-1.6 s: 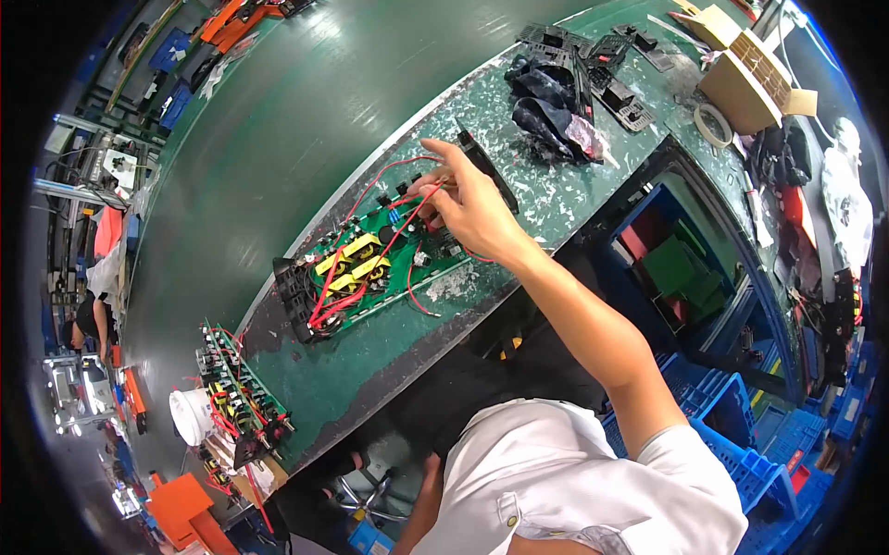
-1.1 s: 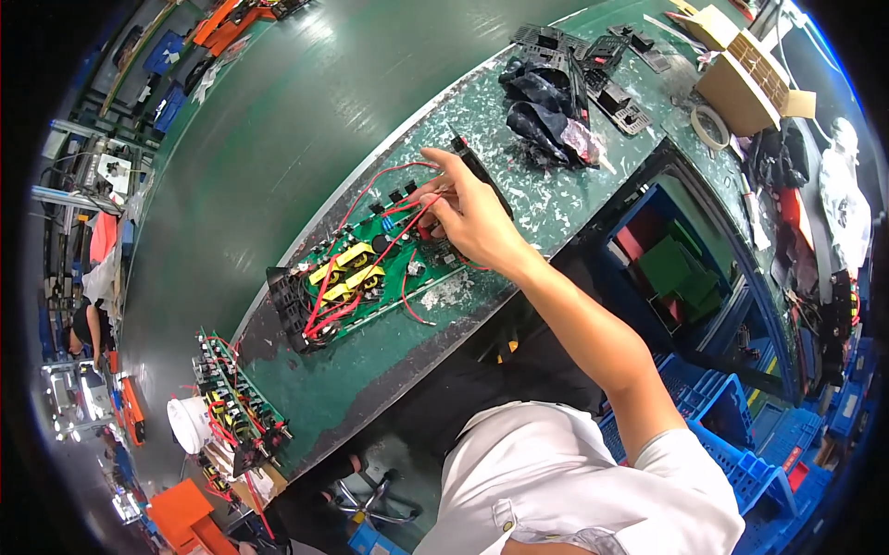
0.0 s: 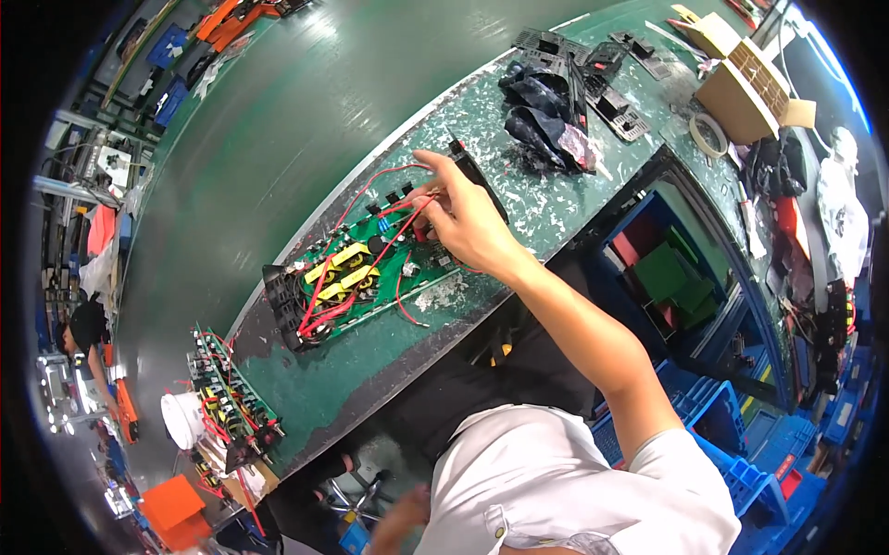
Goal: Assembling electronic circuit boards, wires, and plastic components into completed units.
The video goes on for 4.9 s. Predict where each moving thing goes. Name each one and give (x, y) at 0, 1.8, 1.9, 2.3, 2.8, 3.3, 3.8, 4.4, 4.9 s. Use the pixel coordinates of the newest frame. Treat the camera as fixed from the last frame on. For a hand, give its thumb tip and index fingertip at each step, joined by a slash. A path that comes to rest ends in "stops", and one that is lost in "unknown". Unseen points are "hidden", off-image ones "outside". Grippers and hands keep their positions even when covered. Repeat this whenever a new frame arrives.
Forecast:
black plastic end panel: (478, 176) (478, 176) (478, 176) (478, 176) (461, 186) (451, 197) (473, 176) stops
left hand: (422, 478)/(421, 468) (426, 220)/(424, 199) (426, 219)/(424, 198) (429, 225)/(429, 207) (437, 222)/(436, 205) (438, 228)/(438, 218) (334, 226)/(349, 224) (395, 300)/(398, 289) (465, 261)/(464, 243)
right hand: (421, 200)/(416, 157) (624, 309)/(623, 306) (616, 328)/(616, 327) (626, 266)/(624, 255) (477, 215)/(473, 170) (478, 236)/(464, 185) (508, 228)/(521, 185) (546, 271)/(546, 262) (476, 249)/(474, 235)

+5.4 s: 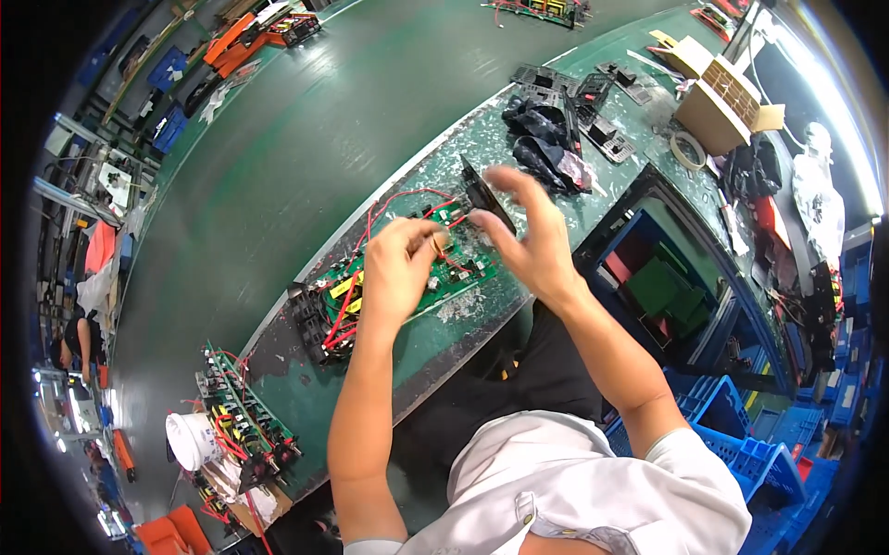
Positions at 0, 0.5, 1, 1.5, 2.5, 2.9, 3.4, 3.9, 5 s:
black plastic end panel: (485, 196) (471, 221) (467, 220) (469, 218) (476, 229) (468, 223) (463, 227) (474, 208) (464, 225)
left hand: (439, 241)/(435, 231) (436, 224)/(435, 214) (432, 225)/(435, 213) (434, 224)/(435, 212) (443, 226)/(440, 207) (432, 226)/(430, 215) (434, 227)/(432, 215) (400, 223)/(383, 199) (332, 281)/(296, 247)
right hand: (475, 221)/(488, 182) (477, 238)/(465, 200) (477, 242)/(463, 202) (477, 240)/(465, 201) (452, 212)/(458, 206) (469, 235)/(461, 199) (468, 238)/(455, 200) (483, 219)/(471, 184) (331, 235)/(330, 229)

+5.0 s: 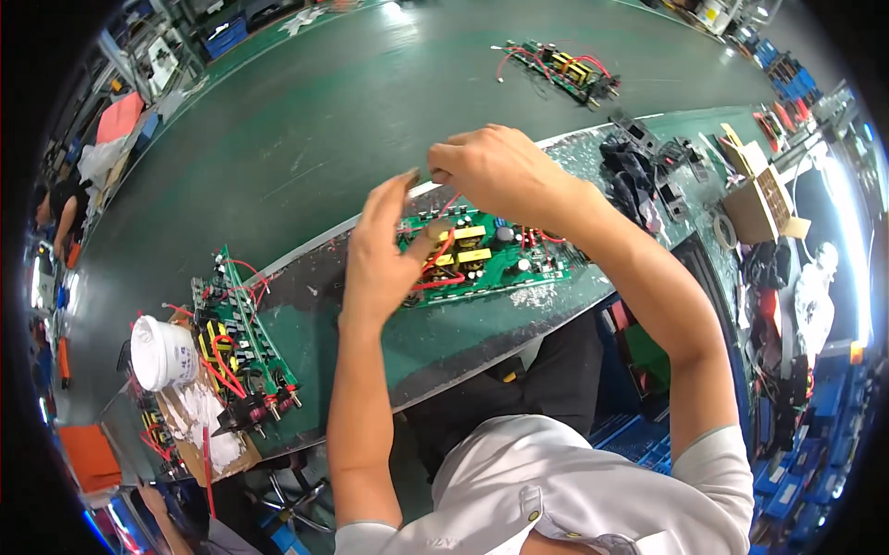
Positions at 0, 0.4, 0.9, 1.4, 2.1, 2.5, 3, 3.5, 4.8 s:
thin red wire with white connector: hidden (306, 195) (435, 182) (469, 163) (510, 211) (521, 239) (519, 233) (524, 236) (546, 248)
left hand: (445, 226)/(417, 177) (349, 209)/(348, 174) (471, 218)/(468, 184) (500, 213)/(501, 179) (516, 253)/(517, 229) (522, 264)/(529, 241) (515, 245)/(519, 235) (518, 247)/(523, 237) (526, 258)/(534, 243)
right hand: (456, 182)/(456, 176) (496, 185)/(486, 179) (496, 194)/(497, 187) (556, 244)/(549, 238) (530, 255)/(522, 254) (542, 255)/(539, 263) (551, 271)/(555, 273) (550, 271)/(555, 270) (576, 261)/(576, 257)

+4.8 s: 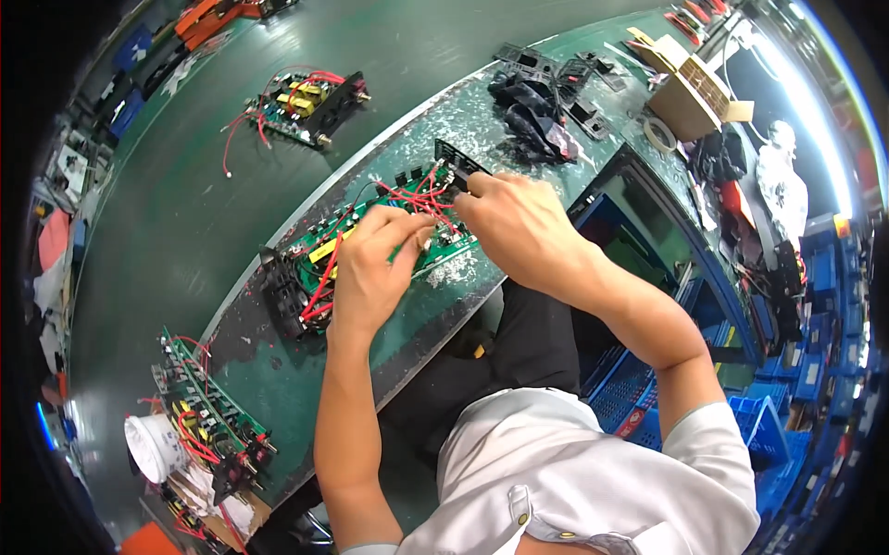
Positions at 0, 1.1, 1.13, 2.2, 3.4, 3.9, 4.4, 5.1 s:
glue bag wrapped in dark cloth: (532, 118) (532, 118) (532, 118) (532, 118) (526, 94) (602, 139) (525, 239) (523, 248)
left hand: (422, 235)/(424, 216) (425, 240)/(434, 214) (426, 240)/(434, 214) (431, 250)/(434, 233) (427, 252)/(430, 236) (429, 252)/(430, 238) (437, 253)/(439, 238) (433, 253)/(439, 239)
right hand: (478, 219)/(477, 215) (438, 221)/(438, 237) (439, 222)/(438, 236) (465, 235)/(475, 231) (533, 125)/(531, 120) (587, 140)/(582, 138) (483, 257)/(484, 243) (489, 278)/(489, 246)

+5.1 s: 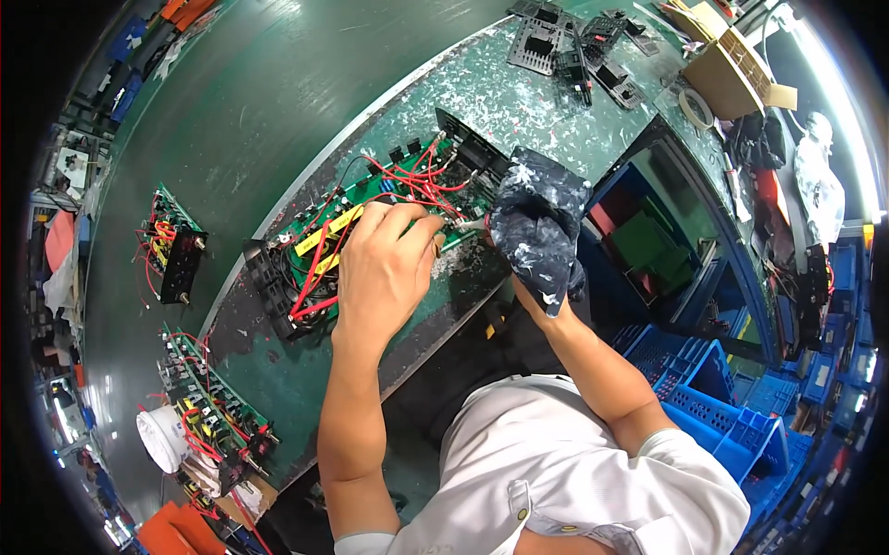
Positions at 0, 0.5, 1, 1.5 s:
glue bag wrapped in dark cloth: (536, 226) (537, 227) (578, 237) (534, 103)
left hand: (430, 241)/(435, 226) (429, 243)/(435, 224) (429, 243)/(433, 225) (367, 229)/(348, 196)
right hand: (499, 257)/(499, 222) (494, 267)/(493, 234) (544, 205)/(537, 198) (596, 127)/(613, 112)

